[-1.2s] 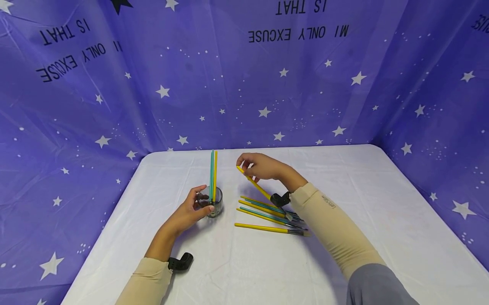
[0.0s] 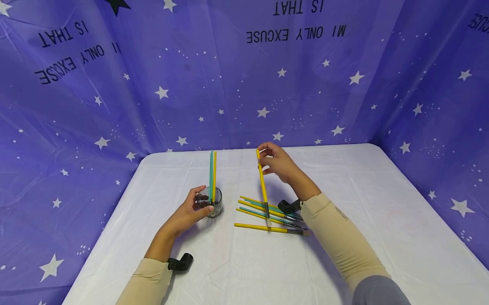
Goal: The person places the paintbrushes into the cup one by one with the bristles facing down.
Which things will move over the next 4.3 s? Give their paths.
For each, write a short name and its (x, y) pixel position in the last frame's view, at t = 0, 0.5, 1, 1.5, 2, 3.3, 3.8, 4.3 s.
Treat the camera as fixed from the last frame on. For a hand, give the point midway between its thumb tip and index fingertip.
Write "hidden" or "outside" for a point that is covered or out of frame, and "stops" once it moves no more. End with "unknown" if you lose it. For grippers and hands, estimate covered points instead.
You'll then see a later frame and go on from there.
thick yellow paintbrush: (264, 189) (264, 187) (254, 177) (241, 165) (227, 164) (216, 179) stops
right hand: (258, 155) (262, 152) (258, 144) (251, 134) (236, 134) (218, 152) (230, 163) (238, 182)

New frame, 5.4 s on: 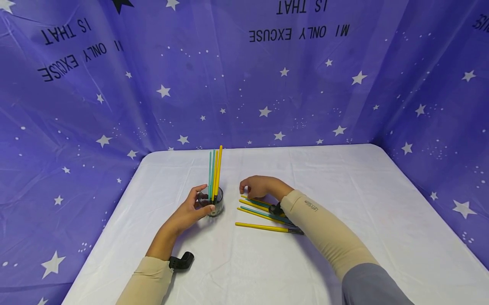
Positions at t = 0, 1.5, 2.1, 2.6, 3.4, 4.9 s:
thin yellow paintbrush: (267, 205) (271, 200) (270, 193) (269, 188) (261, 183) (242, 163)
right hand: (246, 198) (250, 188) (250, 179) (251, 168) (254, 154) (249, 134)

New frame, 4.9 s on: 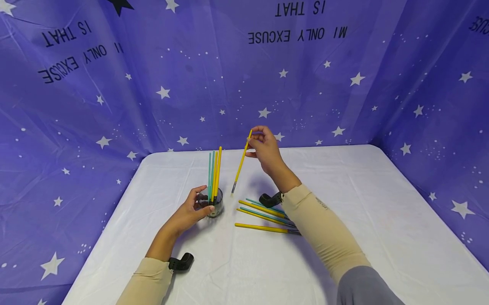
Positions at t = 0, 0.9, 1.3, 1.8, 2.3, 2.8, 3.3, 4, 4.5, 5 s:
thin yellow paintbrush: (241, 164) (223, 176) (220, 180) stops
right hand: (249, 135) (228, 149) (223, 154) (226, 158) (237, 174) (244, 193) (248, 201) (249, 201) (250, 196) (249, 188)

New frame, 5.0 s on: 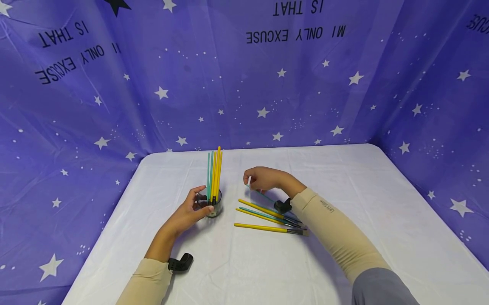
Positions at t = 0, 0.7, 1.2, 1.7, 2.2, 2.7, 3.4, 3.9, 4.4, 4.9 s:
thin teal paintbrush: (271, 202) (266, 193) (254, 186) (242, 174) (235, 165) (222, 179) (220, 183) stops
right hand: (248, 188) (246, 168) (245, 156) (246, 142) (244, 134) (227, 148) (222, 158) (232, 160) (241, 179) (250, 195)

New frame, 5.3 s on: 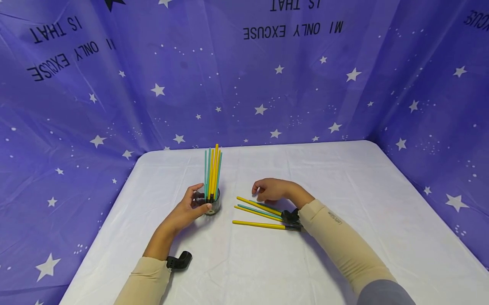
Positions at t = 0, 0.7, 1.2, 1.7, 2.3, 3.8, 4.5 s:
teal paintbrush: (274, 210) (274, 210) (274, 211) (275, 212) (276, 207) (259, 172) (233, 161)
right hand: (256, 200) (256, 204) (255, 205) (254, 204) (258, 196) (257, 142) (240, 132)

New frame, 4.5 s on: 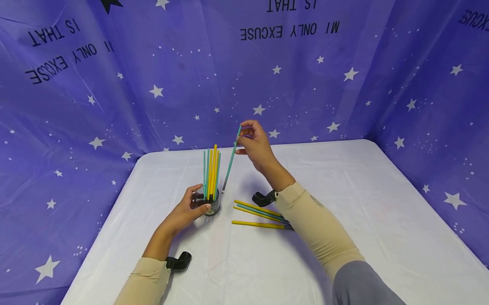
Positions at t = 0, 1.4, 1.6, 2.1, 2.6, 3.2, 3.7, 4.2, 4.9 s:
teal paintbrush: (231, 161) (218, 182) stops
right hand: (238, 132) (221, 159) (222, 161) (232, 166) (234, 182) (236, 201) (237, 204) (238, 204) (239, 198)

